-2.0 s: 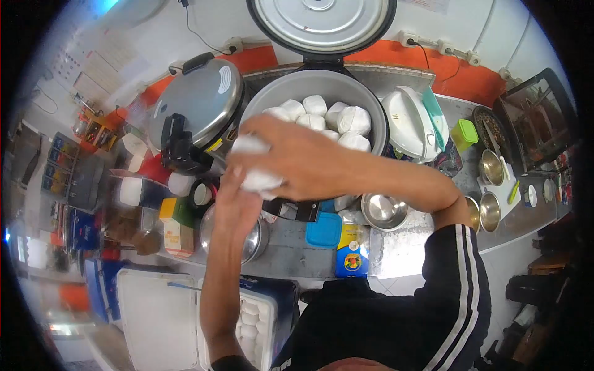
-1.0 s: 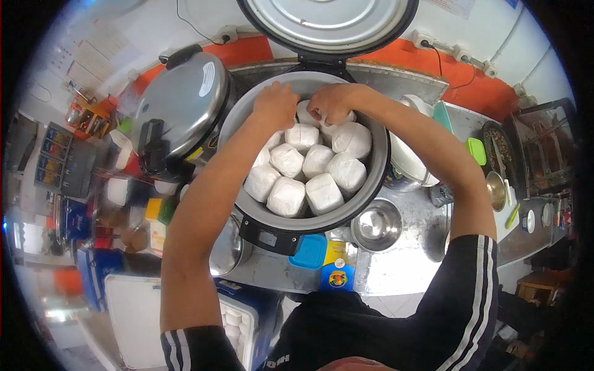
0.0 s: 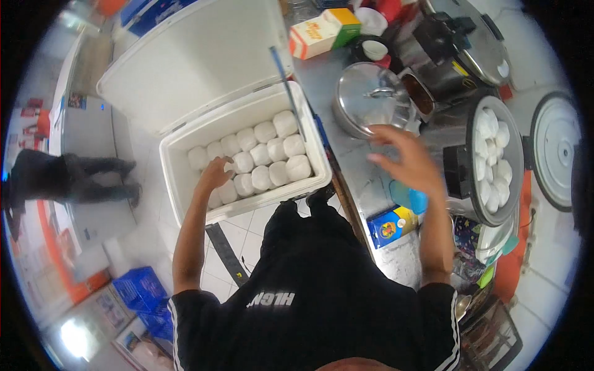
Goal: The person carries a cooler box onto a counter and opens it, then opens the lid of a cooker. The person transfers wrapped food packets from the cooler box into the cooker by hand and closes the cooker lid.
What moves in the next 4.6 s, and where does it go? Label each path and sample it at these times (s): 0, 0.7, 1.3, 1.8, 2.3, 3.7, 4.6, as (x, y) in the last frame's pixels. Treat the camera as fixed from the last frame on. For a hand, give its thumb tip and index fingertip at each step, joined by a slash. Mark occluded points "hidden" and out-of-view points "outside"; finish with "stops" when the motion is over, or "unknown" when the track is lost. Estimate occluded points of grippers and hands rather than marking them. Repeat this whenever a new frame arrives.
white wrapped food packet: hidden (267, 150) (513, 156) (513, 157) (504, 148) hidden hidden
white wrapped food packet: hidden hidden (285, 147) (425, 197) (429, 215) hidden hidden
left hand: (233, 173)/(233, 163) (205, 167)/(206, 146) (281, 166)/(285, 135) (396, 209)/(422, 184) (400, 229)/(425, 205) (382, 127)/(389, 122) (214, 164)/(208, 145)
right hand: (375, 157)/(372, 130) (269, 148)/(267, 128) (510, 157)/(520, 147) (503, 158)/(502, 156) (506, 155)/(510, 149) (358, 198)/(360, 194) (299, 179)/(297, 163)

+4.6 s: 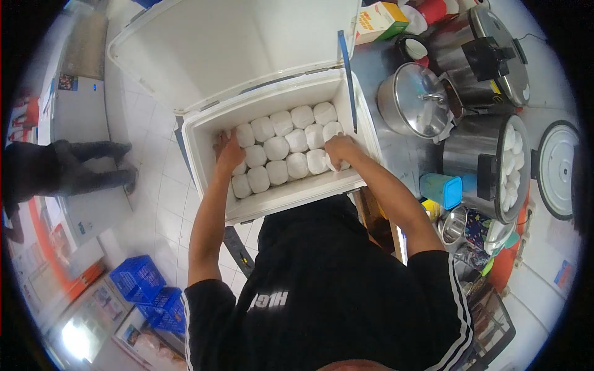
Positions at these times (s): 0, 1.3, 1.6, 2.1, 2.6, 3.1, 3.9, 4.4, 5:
white wrapped food packet: (337, 160) (522, 175) (515, 165) (523, 175) stops
white wrapped food packet: hidden (332, 132) (332, 131) (527, 193) (511, 183) (509, 183) (513, 190) stops
left hand: (242, 150)/(236, 129) (335, 141)/(338, 122) (336, 136)/(332, 119) (528, 185)/(530, 169) (506, 173)/(514, 170) (506, 172)/(513, 170) (508, 189)/(514, 185) (525, 193)/(530, 187) (537, 172)/(541, 165)
right hand: (339, 170)/(335, 153) (525, 168)/(528, 174) (513, 158)/(512, 163) (531, 201)/(542, 184) (510, 183)/(519, 183) (507, 185)/(514, 180) (559, 199)/(564, 204) unknown

